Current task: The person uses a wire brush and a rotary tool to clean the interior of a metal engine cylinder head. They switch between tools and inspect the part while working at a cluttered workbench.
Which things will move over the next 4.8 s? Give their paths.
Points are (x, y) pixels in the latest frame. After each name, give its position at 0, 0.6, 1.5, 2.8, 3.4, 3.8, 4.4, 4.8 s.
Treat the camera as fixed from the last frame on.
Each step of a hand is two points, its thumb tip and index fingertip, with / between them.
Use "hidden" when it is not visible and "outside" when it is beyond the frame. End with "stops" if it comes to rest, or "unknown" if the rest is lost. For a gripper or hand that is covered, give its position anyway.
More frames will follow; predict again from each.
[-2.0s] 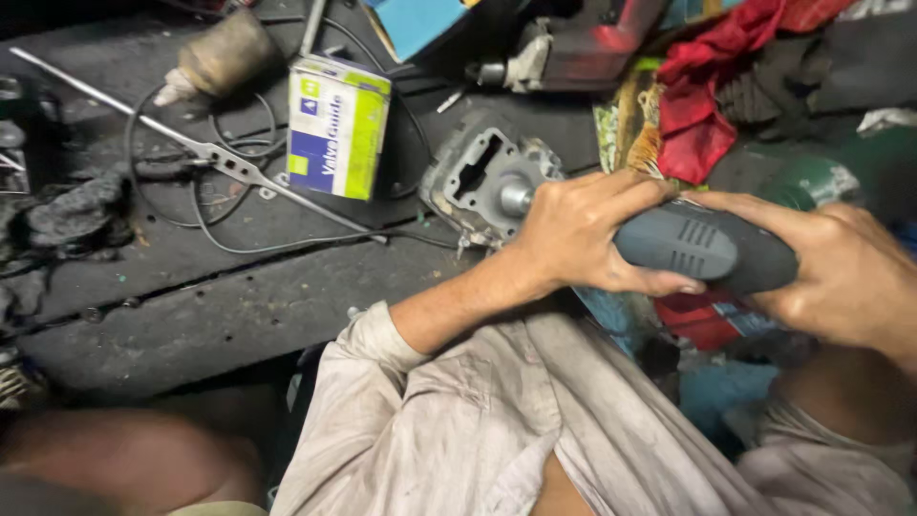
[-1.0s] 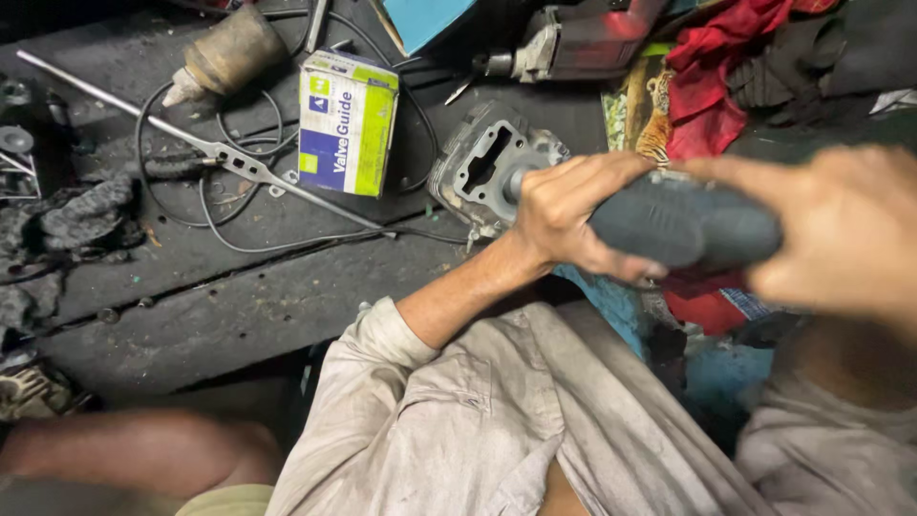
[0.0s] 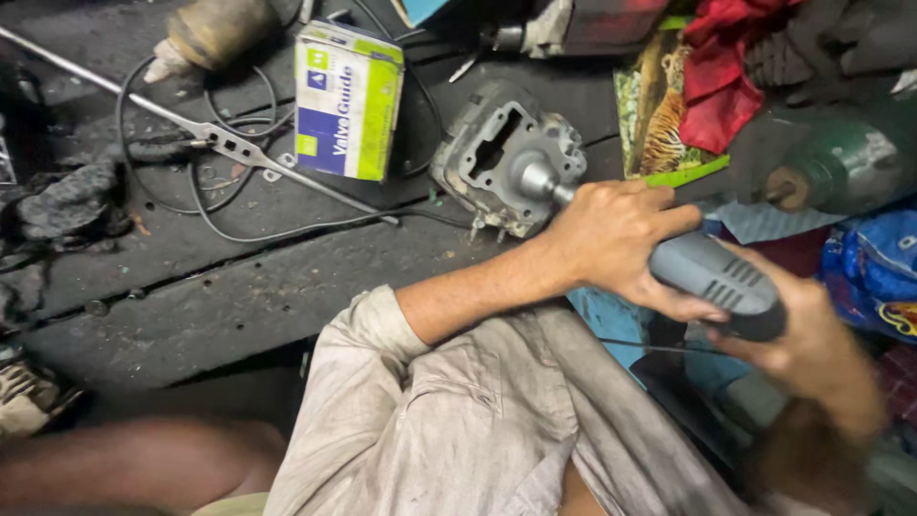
grey electric drill with wire brush: (676, 259) (658, 231) (656, 314) (607, 323) (658, 339) (631, 318) (662, 251) (629, 306)
left hand: (707, 312)/(682, 224) (676, 278)/(637, 169) (666, 367)/(660, 294) (602, 371)/(614, 263) (653, 395)/(680, 322) (639, 376)/(637, 297) (671, 293)/(640, 187) (626, 344)/(620, 229)
right hand: (714, 341)/(719, 259) (761, 299)/(718, 190) (644, 386)/(656, 365) (706, 415)/(673, 297) (662, 402)/(701, 348) (644, 385)/(671, 314) (741, 314)/(694, 215) (732, 402)/(684, 272)

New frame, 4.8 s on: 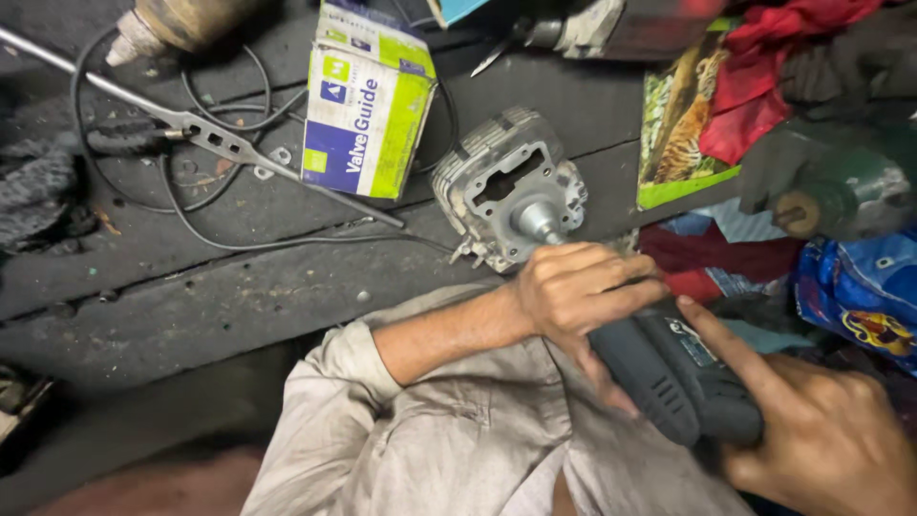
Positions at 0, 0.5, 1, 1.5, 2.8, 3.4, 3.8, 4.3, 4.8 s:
grey electric drill with wire brush: (639, 347) (640, 316) (637, 324) (605, 330) (620, 324) (627, 331) (641, 329) (656, 313) (648, 342)
left hand: (638, 398)/(648, 281) (648, 379)/(681, 304) (639, 389)/(665, 328) (616, 399)/(634, 323) (637, 376)/(648, 314) (651, 397)/(658, 326) (674, 416)/(663, 327) (676, 382)/(675, 289) (636, 396)/(653, 287)
right hand: (722, 439)/(697, 312) (652, 374)/(689, 300) (630, 365)/(671, 314) (598, 378)/(634, 309) (617, 356)/(632, 314) (619, 375)/(640, 324) (655, 385)/(656, 347) (694, 388)/(700, 305) (734, 441)/(711, 319)

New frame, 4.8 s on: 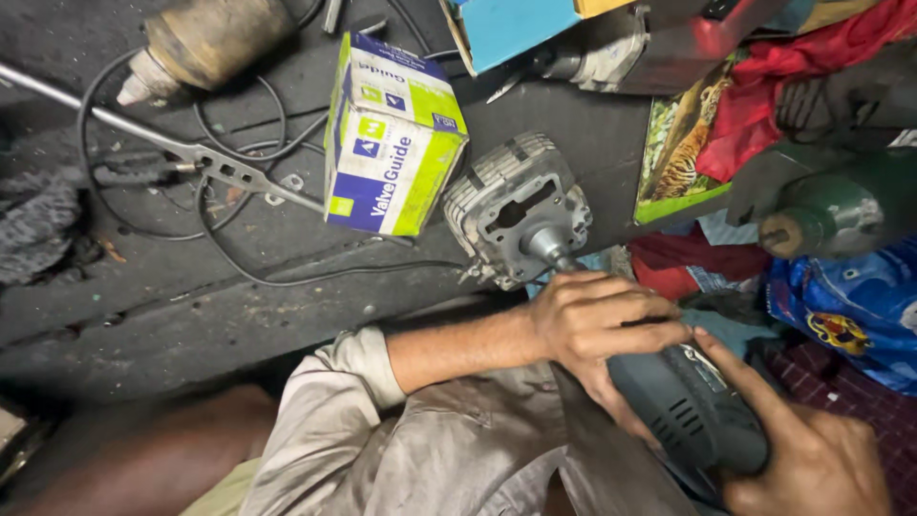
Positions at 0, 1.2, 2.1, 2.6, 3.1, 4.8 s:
grey electric drill with wire brush: (659, 376) (668, 378) (653, 370) (760, 441) (642, 457) hidden
left hand: (653, 433)/(674, 330) (689, 440)/(696, 366) (658, 438)/(680, 373) outside/(882, 446) (665, 439)/(704, 423) unknown
right hand: (734, 469)/(715, 352) (677, 428)/(702, 358) (636, 416)/(663, 364) (644, 413)/(689, 379) (620, 461)/(712, 455) (557, 375)/(556, 347)

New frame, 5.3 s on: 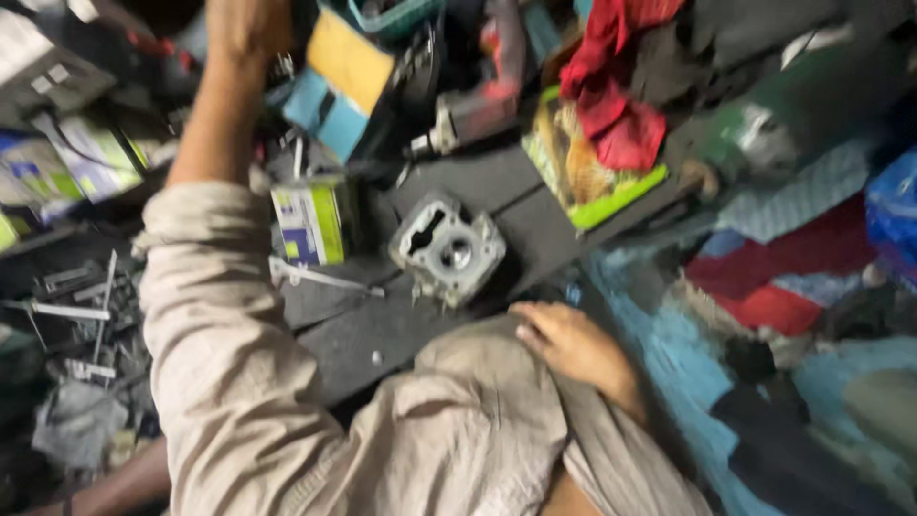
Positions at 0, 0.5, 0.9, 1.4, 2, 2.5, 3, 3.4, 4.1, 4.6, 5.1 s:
yellow-handled scraper knife: (404, 173) (404, 173) hidden hidden hidden (405, 126) (492, 207) (507, 217) (487, 257) (495, 256) (475, 254)
left hand: (301, 27)/(288, 4) (330, 111)/(313, 98) (396, 173)/(397, 161) (402, 145)/(405, 147) (393, 137)/(398, 140) (385, 149)/(385, 150) (425, 238)/(379, 206) (426, 277)/(412, 281) (421, 257)/(412, 261) stops
right hand: (517, 333)/(513, 310) (479, 340)/(473, 311) (453, 347)/(442, 322) (456, 345)/(444, 319) (455, 335)/(444, 311) (478, 136)/(466, 120) (480, 214)/(474, 192) (503, 228)/(501, 210) (490, 260)/(491, 253) (478, 262)/(483, 256) (469, 260)/(479, 250)

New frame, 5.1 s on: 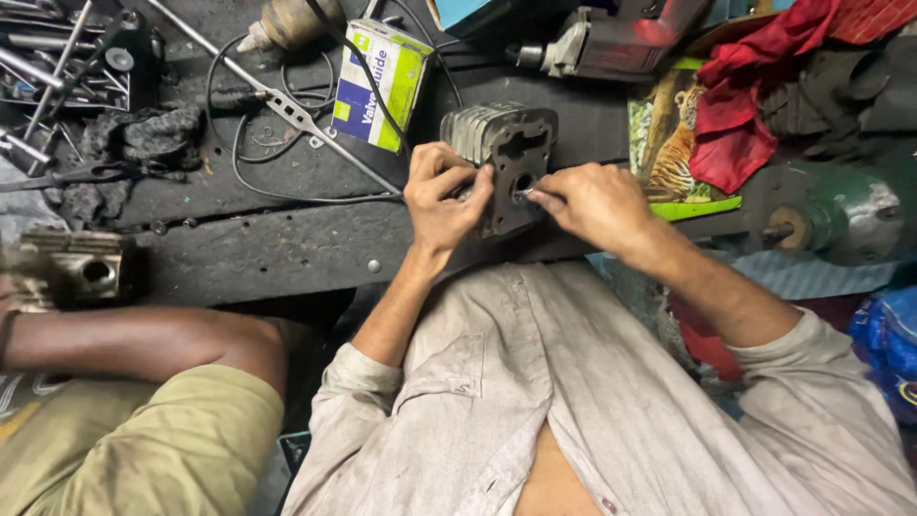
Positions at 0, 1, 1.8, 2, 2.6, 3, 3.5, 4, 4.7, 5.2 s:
yellow-handled scraper knife: (536, 193) (534, 199) (713, 146) (706, 152) (583, 209) (603, 223) (577, 214) (565, 225) (580, 217) (566, 216)
left hand: (489, 169)/(478, 172) (488, 166)/(477, 173) (479, 166)/(466, 177) (477, 168)/(464, 182) (482, 179)/(469, 190) (493, 184)/(482, 187) (500, 184)/(489, 189) stops
right hand: (531, 198)/(541, 191) (533, 202)/(536, 192) (706, 156)/(733, 93) (658, 164)/(648, 149) (556, 195)/(568, 194) (577, 212)/(588, 200) (563, 207)/(563, 199) (557, 216)/(540, 203) (561, 213)/(553, 206) (554, 207)/(546, 201)

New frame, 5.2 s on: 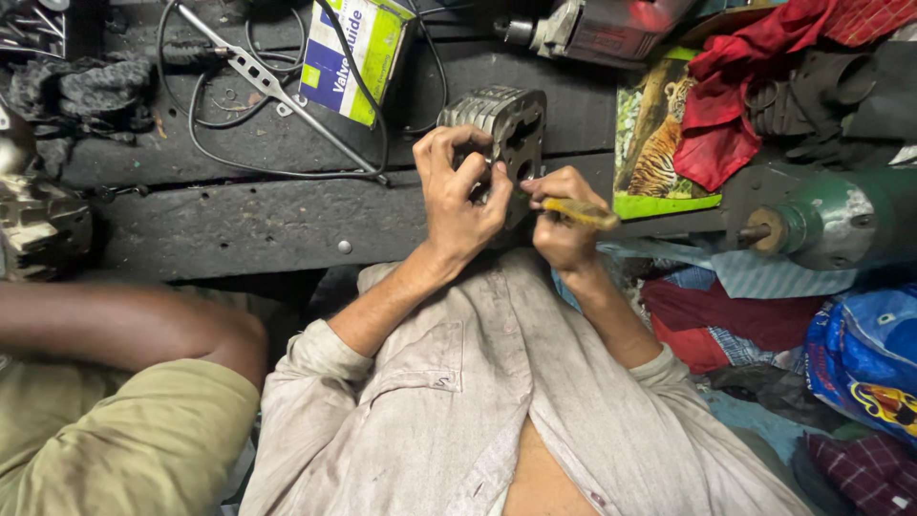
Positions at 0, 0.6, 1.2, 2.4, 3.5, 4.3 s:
yellow-handled scraper knife: (562, 206) (573, 201) (584, 211) (569, 202) (559, 222) (587, 231)

